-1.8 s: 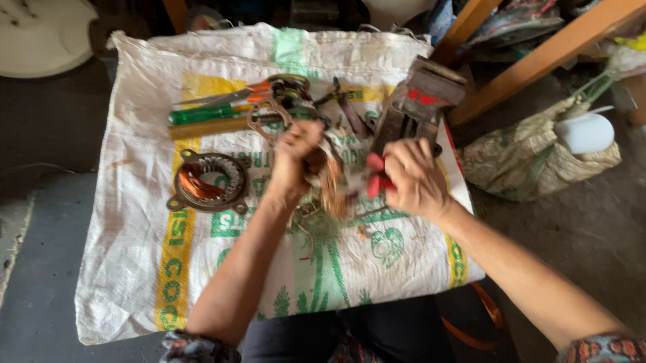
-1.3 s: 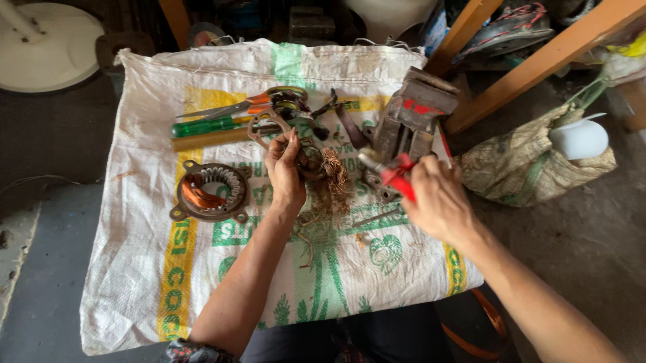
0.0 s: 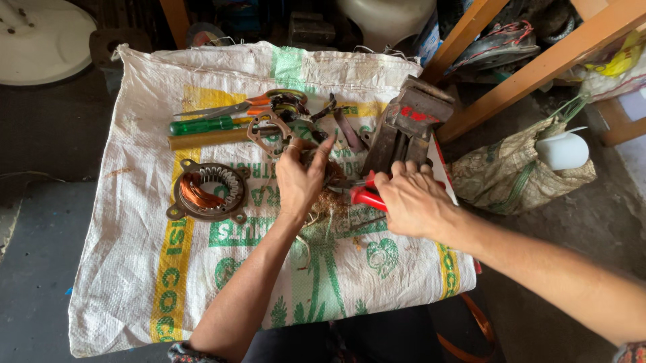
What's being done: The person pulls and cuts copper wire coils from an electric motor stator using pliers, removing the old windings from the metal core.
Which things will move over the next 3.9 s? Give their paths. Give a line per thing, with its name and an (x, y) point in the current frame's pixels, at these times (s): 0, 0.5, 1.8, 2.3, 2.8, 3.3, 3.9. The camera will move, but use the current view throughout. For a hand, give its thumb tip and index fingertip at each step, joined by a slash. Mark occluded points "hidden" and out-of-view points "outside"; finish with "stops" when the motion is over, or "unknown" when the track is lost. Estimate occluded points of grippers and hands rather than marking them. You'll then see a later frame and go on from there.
red-handled pliers: (369, 191) (368, 200) (384, 197) (377, 185) (367, 181) (362, 187) (364, 213)
small round metal stator core: (318, 167) (318, 171) (316, 173) (319, 172) (320, 172) (321, 172) (318, 180)
left hand: (329, 144)/(318, 154) (327, 138)/(317, 163) (314, 134)/(317, 151) (327, 134)/(316, 161) (328, 138)/(318, 153) (328, 137)/(315, 155) (321, 170)/(326, 167)
right hand: (410, 209)/(393, 180) (397, 223)/(388, 203) (404, 225)/(405, 198) (410, 212)/(405, 182) (394, 200)/(393, 175) (402, 204)/(398, 195) (373, 222)/(367, 219)

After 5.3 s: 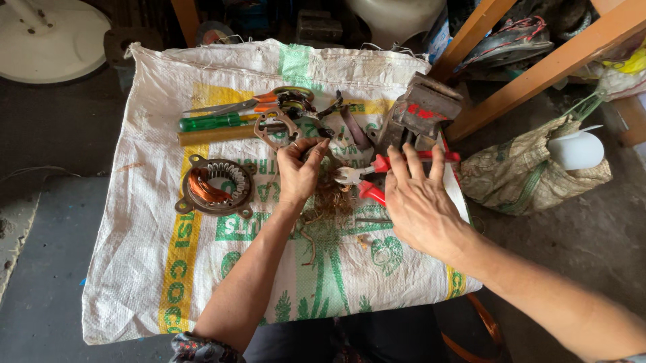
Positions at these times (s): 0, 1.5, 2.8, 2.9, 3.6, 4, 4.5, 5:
red-handled pliers: (378, 177) (400, 139) (343, 217) (341, 215) (342, 218) (335, 217) (373, 206) (347, 213)
small round metal stator core: (321, 165) (317, 173) (314, 170) (314, 170) (315, 168) (313, 179) (314, 174) (314, 173)
tangled copper wire bundle: (334, 182) (350, 105) (330, 134) stops
left hand: (325, 143)/(327, 141) (322, 152)/(318, 160) (304, 148)/(317, 143) (304, 148)/(317, 144) (318, 150)/(321, 151) (324, 151)/(312, 169) (310, 145)/(307, 157) (310, 144)/(307, 157)
right hand: (407, 208)/(398, 170) (401, 165)/(399, 158) (359, 233)/(350, 225) (356, 230)/(349, 224) (350, 234)/(337, 222) (346, 248)/(344, 240) (380, 238)/(378, 232) (364, 230)/(335, 217)

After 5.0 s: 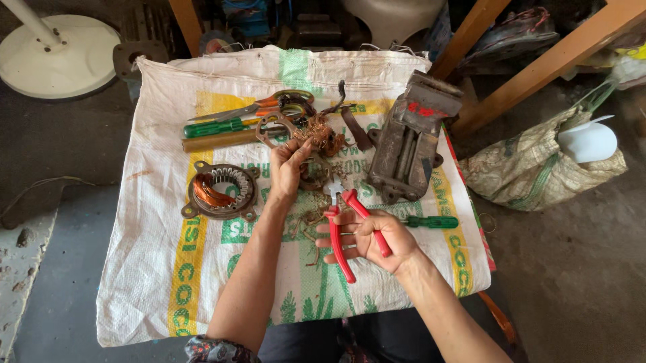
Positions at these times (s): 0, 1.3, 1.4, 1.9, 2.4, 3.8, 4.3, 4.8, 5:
red-handled pliers: (344, 212) (344, 214) (346, 214) (349, 243) (364, 204) (342, 199) (346, 204) (352, 200) (347, 204)
left hand: (308, 145)/(305, 158) (310, 144)/(303, 163) (311, 142)/(304, 162) (297, 136)/(301, 149) (288, 143)/(306, 148) (311, 145)/(319, 148) (302, 138)/(311, 135) (308, 139)/(317, 146) (306, 142)/(317, 139)
right hand: (361, 228)/(332, 216) (344, 237)/(337, 227) (347, 241)/(342, 231) (380, 268)/(378, 254) (376, 228)/(357, 221) (346, 219)/(338, 210) (347, 233)/(336, 219) (374, 223)/(368, 197) (368, 227)/(366, 204)

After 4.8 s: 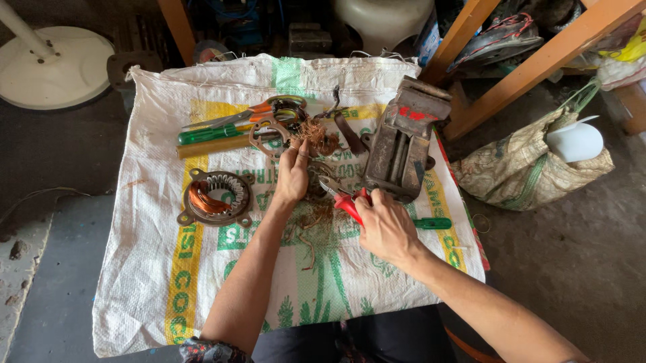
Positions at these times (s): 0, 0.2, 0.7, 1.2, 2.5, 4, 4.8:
red-handled pliers: (349, 202) (343, 205) (364, 190) (365, 187) (372, 185) (368, 176) (366, 197)
left hand: (306, 143)/(314, 149) (304, 145)/(314, 142) (307, 147)/(313, 140) (308, 147)/(313, 143) (311, 152)/(320, 149) (306, 147)/(315, 149) (298, 155)/(298, 163)
right hand: (372, 224)/(366, 198) (366, 228)/(363, 206) (385, 213)/(387, 193) (385, 210)/(386, 192) (396, 203)/(393, 198) (380, 204)/(388, 190) (363, 208)/(368, 206)

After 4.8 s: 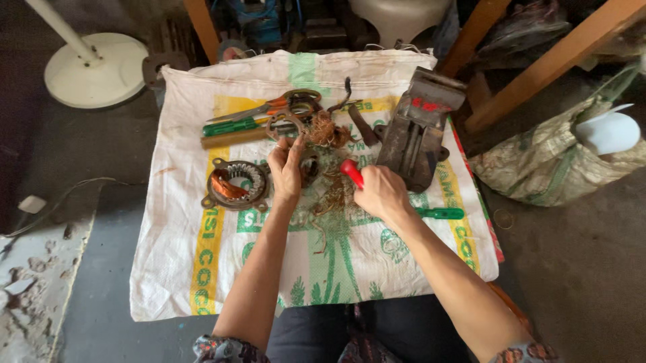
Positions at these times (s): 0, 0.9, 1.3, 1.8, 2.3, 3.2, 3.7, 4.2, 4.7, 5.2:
red-handled pliers: (352, 172) (344, 184) (344, 184) (344, 184) (344, 184) (344, 184) (344, 184) (334, 179) (351, 178) (346, 172)
string and insulation scraps: (324, 216) (315, 208) (314, 190) (311, 189) (333, 150) stops
left hand: (298, 140)/(299, 149) (289, 147)/(288, 146) (287, 144)/(286, 145) (278, 144)/(287, 137) (265, 144)/(277, 144) (272, 140)/(289, 153) (292, 150)/(301, 147) (286, 138)/(299, 147) (292, 138)/(306, 141) (291, 138)/(305, 142)
right hand: (363, 193)/(368, 190) (315, 237)/(300, 222) (321, 189)/(315, 195) (312, 190)/(318, 181) (315, 198)/(318, 188) (319, 200)/(321, 195) (329, 203)/(324, 199) (338, 204)/(359, 177) (374, 210)/(373, 199) (371, 207)/(371, 183)

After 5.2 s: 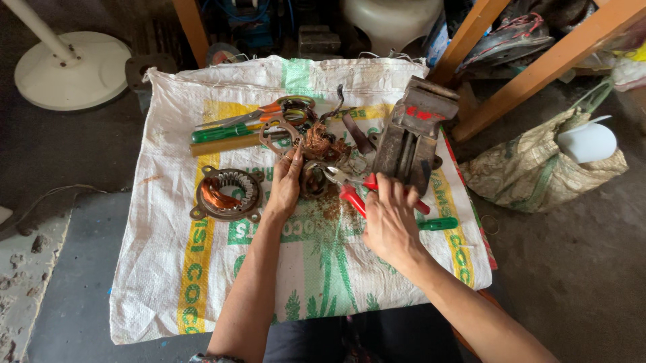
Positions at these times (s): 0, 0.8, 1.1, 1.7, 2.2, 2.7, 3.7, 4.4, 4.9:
red-handled pliers: (361, 191) (353, 200) (358, 210) (372, 175) (373, 170) (383, 175) (386, 191) (379, 169) (381, 177)
small round metal stator core: (314, 179) (312, 184) (312, 191) (310, 187) (326, 177) (343, 155) hidden (332, 179) (333, 194)
left hand: (298, 152)/(311, 156) (299, 151)/(315, 165) (301, 156)/(314, 173) (285, 153)/(304, 167) (299, 152)/(322, 152) (338, 147)/(329, 135) (291, 173)/(324, 144) (322, 176)/(316, 151) (330, 193)/(324, 164)
right hand: (377, 223)/(377, 199) (370, 224)/(369, 225) (377, 233)/(364, 229) (374, 201)/(368, 198) (374, 198)/(382, 179) (375, 199)/(384, 180) (356, 184)/(354, 149) (355, 199)/(379, 176) (365, 202)/(388, 173)

